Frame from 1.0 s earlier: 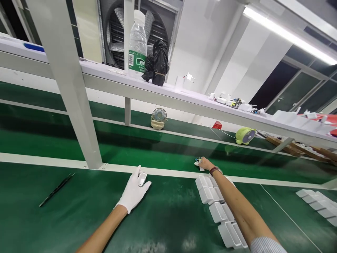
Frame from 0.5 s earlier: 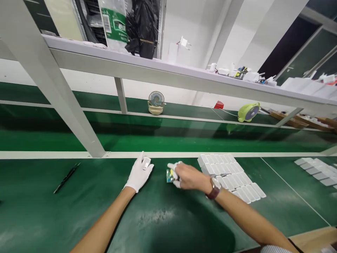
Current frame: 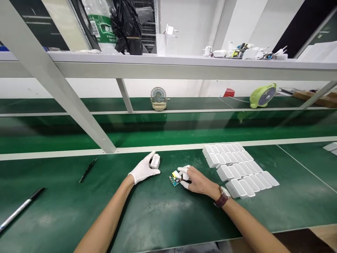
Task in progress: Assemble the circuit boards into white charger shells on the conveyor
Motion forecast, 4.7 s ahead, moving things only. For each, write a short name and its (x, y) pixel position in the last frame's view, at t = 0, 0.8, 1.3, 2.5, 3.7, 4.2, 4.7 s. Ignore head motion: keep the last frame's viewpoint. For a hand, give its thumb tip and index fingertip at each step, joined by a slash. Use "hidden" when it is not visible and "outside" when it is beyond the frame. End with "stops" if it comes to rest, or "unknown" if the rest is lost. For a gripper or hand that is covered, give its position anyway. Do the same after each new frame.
white charger shell: (155, 162) (165, 171) (167, 173) stops
green circuit board with plug cap: (175, 179) (176, 170) (173, 171) stops
left hand: (159, 171)/(155, 150) (167, 176)/(168, 161) (169, 178)/(171, 163) (170, 177)/(172, 165) stops

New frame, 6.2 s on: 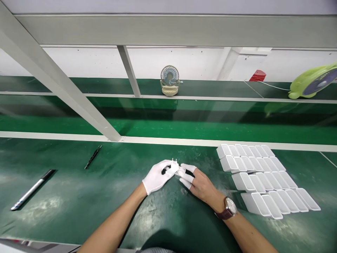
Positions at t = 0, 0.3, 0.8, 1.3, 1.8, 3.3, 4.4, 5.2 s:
white charger shell: (179, 171) (170, 182) (141, 208) (158, 189) (164, 176) (151, 189) (156, 186) (165, 189)
left hand: (175, 170)/(177, 165) (175, 170)/(177, 163) (170, 180)/(166, 154) (174, 180)/(170, 156) (175, 177)/(174, 159) (175, 178)/(175, 165) (173, 180)/(172, 157) (176, 178)/(177, 160)
right hand: (185, 181)/(178, 173) (185, 180)/(178, 172) (183, 176)/(177, 171) (181, 177)/(177, 168) (182, 180)/(181, 168) (180, 181)/(173, 172) (179, 177)/(176, 166) (185, 165)/(180, 173)

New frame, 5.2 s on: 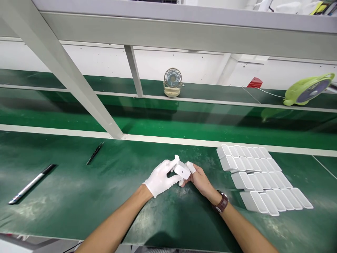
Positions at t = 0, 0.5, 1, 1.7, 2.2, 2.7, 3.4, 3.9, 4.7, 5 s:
white charger shell: (182, 171) (196, 175) (204, 162) (29, 61) stops
left hand: (178, 176)/(179, 158) (176, 174)/(178, 159) (172, 158)/(169, 153) (162, 144)/(158, 140) (169, 146)/(168, 146) (172, 144)/(169, 143) (172, 151)/(172, 152) (172, 146)/(170, 146) (208, 158)/(208, 153) (235, 174)/(231, 173)
right hand: (187, 163)/(182, 170) (187, 164)/(181, 168) (188, 172)/(184, 163) (182, 181)/(177, 175) (180, 182)/(175, 176) (182, 180)/(177, 175) (181, 182)/(175, 176) (179, 179)/(176, 173) (178, 182)/(176, 175) (177, 185)/(178, 182)

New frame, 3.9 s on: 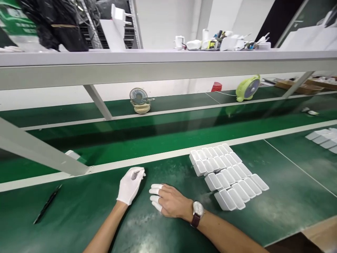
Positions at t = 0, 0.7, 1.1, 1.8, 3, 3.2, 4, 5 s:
white charger shell: (200, 168) (200, 168) (201, 170) (150, 175) (150, 178) stops
left hand: (143, 171)/(143, 169) (177, 175)/(178, 168) (206, 182)/(204, 182) (150, 182)/(148, 167) (153, 186)/(151, 169) (152, 185)/(151, 169) (151, 186)/(152, 170) (144, 177)/(144, 165)
right hand: (155, 205)/(151, 200) (153, 211)/(152, 202) (155, 214)/(156, 208) (150, 224)/(147, 219) unknown

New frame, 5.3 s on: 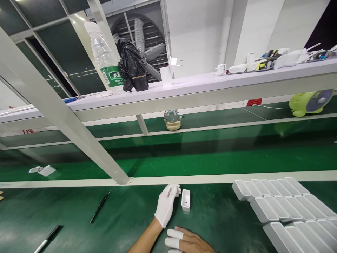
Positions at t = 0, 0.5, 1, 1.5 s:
left hand: (176, 187)/(179, 189) (169, 185)/(164, 202) (173, 188)/(170, 208) (189, 209)/(185, 185)
right hand: outside/(163, 243) outside/(163, 247) outside outside

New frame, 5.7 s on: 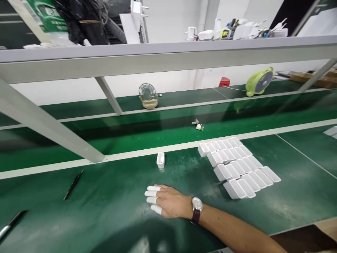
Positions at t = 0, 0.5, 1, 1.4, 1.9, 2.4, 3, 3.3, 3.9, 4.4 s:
white charger shell: (161, 160) (161, 160) (161, 160) (161, 160) (160, 164) (160, 162) (161, 168) (160, 173) stops
green circuit board with plug cap: (200, 127) (200, 127) (200, 127) (200, 127) (161, 135) (166, 171) (168, 173) (163, 168) (168, 169) (162, 173)
right hand: (154, 210)/(148, 201) (154, 211)/(148, 206) (153, 213)/(148, 208) (173, 153)/(172, 145) (164, 133)/(167, 129) (181, 182)/(181, 167) (182, 171)/(176, 161) (177, 172)/(175, 159) (183, 174)/(176, 164) (180, 176)/(173, 166)

